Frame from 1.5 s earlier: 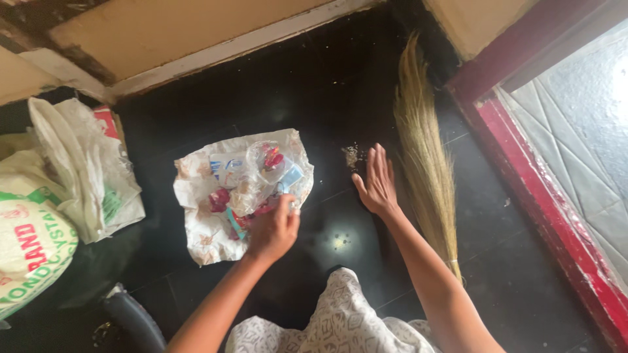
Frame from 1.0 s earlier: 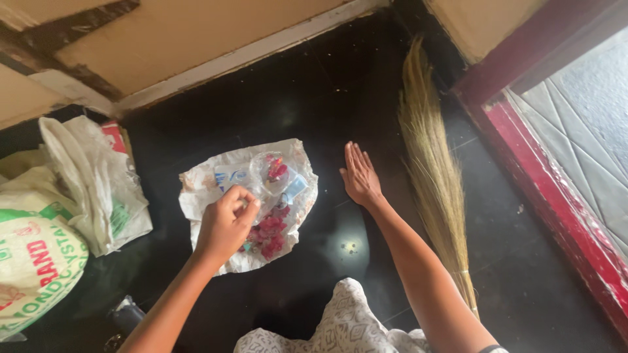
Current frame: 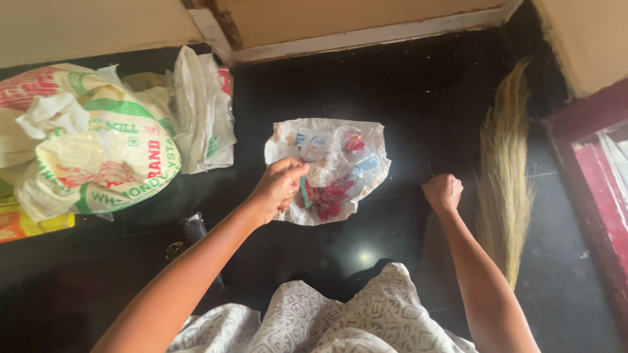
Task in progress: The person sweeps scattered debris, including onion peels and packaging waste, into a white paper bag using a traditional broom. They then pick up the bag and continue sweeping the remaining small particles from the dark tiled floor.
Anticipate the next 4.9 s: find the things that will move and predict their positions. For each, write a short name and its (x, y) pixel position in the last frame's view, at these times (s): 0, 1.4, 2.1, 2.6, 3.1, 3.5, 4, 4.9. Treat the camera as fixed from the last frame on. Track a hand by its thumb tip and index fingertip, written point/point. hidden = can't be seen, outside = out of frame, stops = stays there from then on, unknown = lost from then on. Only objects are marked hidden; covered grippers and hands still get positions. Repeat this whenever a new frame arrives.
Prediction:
white paper with onion peels and wrappers: (328, 170) (331, 160) (332, 157) (332, 155) (337, 155) (332, 159) (336, 161) (328, 160)
left hand: (306, 165)/(300, 176) (305, 181)/(301, 187) (300, 183)/(295, 190) (304, 183)/(299, 190) (305, 184)/(300, 191) (307, 186)/(302, 192) (297, 191)/(292, 197) (292, 193)/(287, 200)
right hand: (426, 183)/(430, 183) (410, 184)/(439, 169) (415, 155)/(437, 136) (412, 201)/(439, 185) (398, 171)/(417, 151) (399, 184)/(396, 176) (411, 189)/(411, 178) (411, 183)/(432, 163)

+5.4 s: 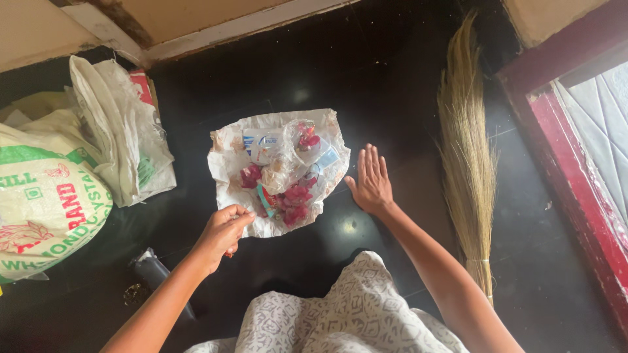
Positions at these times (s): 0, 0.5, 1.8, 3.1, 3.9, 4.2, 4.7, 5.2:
left hand: (253, 216)/(248, 225) (256, 217)/(252, 225) (248, 220)/(244, 228) (244, 231)/(241, 239) (250, 229)/(246, 237) (250, 226)/(246, 234) (241, 230)/(239, 237) (241, 217)/(240, 221)
right hand: (348, 177)/(367, 149) (346, 194)/(349, 165) (361, 182)/(357, 174) (352, 200)/(368, 174) (353, 176)/(354, 171) (352, 174)/(350, 169) (341, 140)/(337, 136) (320, 193)/(306, 180)

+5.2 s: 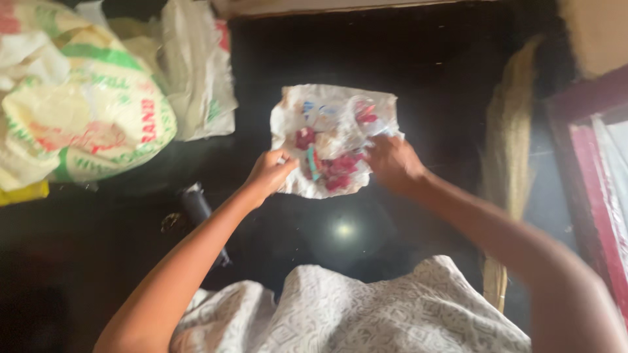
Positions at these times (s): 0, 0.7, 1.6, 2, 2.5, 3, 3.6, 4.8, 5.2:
white paper with onion peels and wrappers: (334, 139) (339, 140) (328, 136) (330, 132) stops
left hand: (296, 163)/(292, 168) (272, 172)/(266, 175) (279, 173)/(271, 175) (281, 162)/(276, 171) (291, 164)/(280, 175) (290, 171)/(280, 179) (288, 174)/(282, 181) (294, 181)/(284, 180) (298, 180)/(286, 182)
right hand: (371, 163)/(362, 148) (261, 233)/(260, 202) (378, 164)/(393, 141) (425, 168)/(448, 156) (411, 168)/(430, 157) (417, 159)/(426, 157) (421, 135)/(416, 135) (411, 159)/(433, 152) (418, 158)/(427, 153)

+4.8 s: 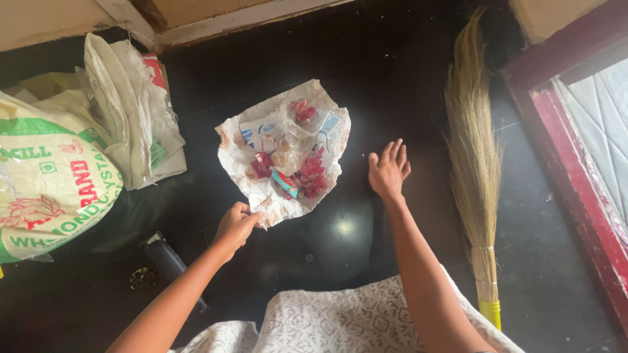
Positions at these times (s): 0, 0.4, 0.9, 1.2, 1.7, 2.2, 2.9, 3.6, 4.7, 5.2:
white paper with onion peels and wrappers: (285, 153) (284, 152) (283, 150) (285, 147) (289, 147) (289, 143) (297, 154) (306, 166) (294, 169) (296, 176)
left hand: (261, 214)/(252, 214) (265, 212)/(254, 216) (267, 209)/(258, 212) (264, 201)/(266, 207) (270, 216)/(256, 189) (287, 208)/(273, 170) (290, 199)/(290, 192) (301, 198)/(294, 193) (293, 188)/(293, 186) (290, 163)/(285, 151)
right hand: (374, 157)/(394, 144) (380, 155)/(388, 147) (385, 139)/(388, 137) (342, 129)/(340, 123) (370, 142)/(378, 109) (329, 167)/(323, 121) (309, 197)/(300, 186) (312, 188)/(315, 186) (301, 208)/(291, 182) (312, 206)/(296, 188)

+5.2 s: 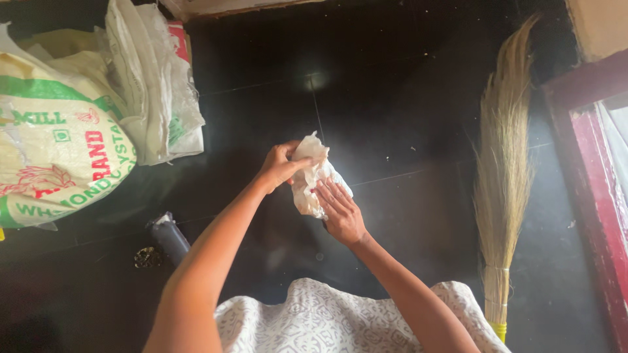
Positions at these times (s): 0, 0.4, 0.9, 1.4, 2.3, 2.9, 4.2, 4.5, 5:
white paper with onion peels and wrappers: (317, 176) (323, 180) (319, 176) (331, 182) (266, 94) (239, 68) (244, 79) (248, 100) (306, 81)
grass broom with yellow handle: (502, 175) (502, 175) (502, 175) (502, 175) (508, 182) (361, 151) (316, 148) (442, 111) (361, 208)
left hand: (313, 162)/(309, 147) (319, 190)/(329, 175) (312, 192)/(331, 169) (324, 198)/(333, 181) (274, 108)/(261, 92) (248, 86)/(229, 65) (254, 98)/(234, 77) (260, 115)/(242, 96) (315, 100)/(298, 77)
right hand: (329, 210)/(316, 190) (323, 206)/(325, 188) (319, 197)/(350, 161) (344, 194)/(352, 163) (477, 260)/(526, 265) (400, 245)/(418, 236) (360, 205)/(382, 195) (447, 185)/(461, 196) (421, 269)/(440, 260)

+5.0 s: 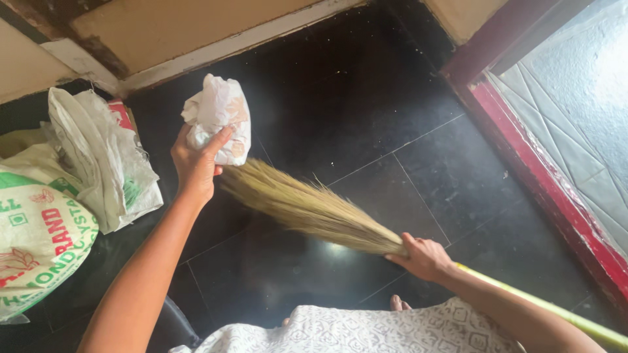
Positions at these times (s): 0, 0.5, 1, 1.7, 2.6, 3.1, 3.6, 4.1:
white paper with onion peels and wrappers: (218, 119) (201, 131) (187, 139) (219, 132) (229, 167) (237, 173) (228, 182) (230, 182)
grass broom with yellow handle: (319, 214) (374, 119) (353, 119) (373, 165) (471, 135) (411, 123) (340, 138) (413, 99)
left hand: (228, 131)/(213, 118) (211, 140)/(196, 128) (196, 148)/(180, 136) (227, 140)/(215, 128) (235, 175)/(225, 163) (244, 181)/(233, 170) (232, 189)/(222, 179) (235, 190)/(226, 182)
right hand: (388, 253)/(405, 241) (396, 186)/(418, 186) (402, 176)/(418, 178) (437, 237)/(445, 234) (486, 220)/(490, 225) (424, 183)/(426, 198) (394, 188)/(405, 194) (436, 162)/(434, 175)

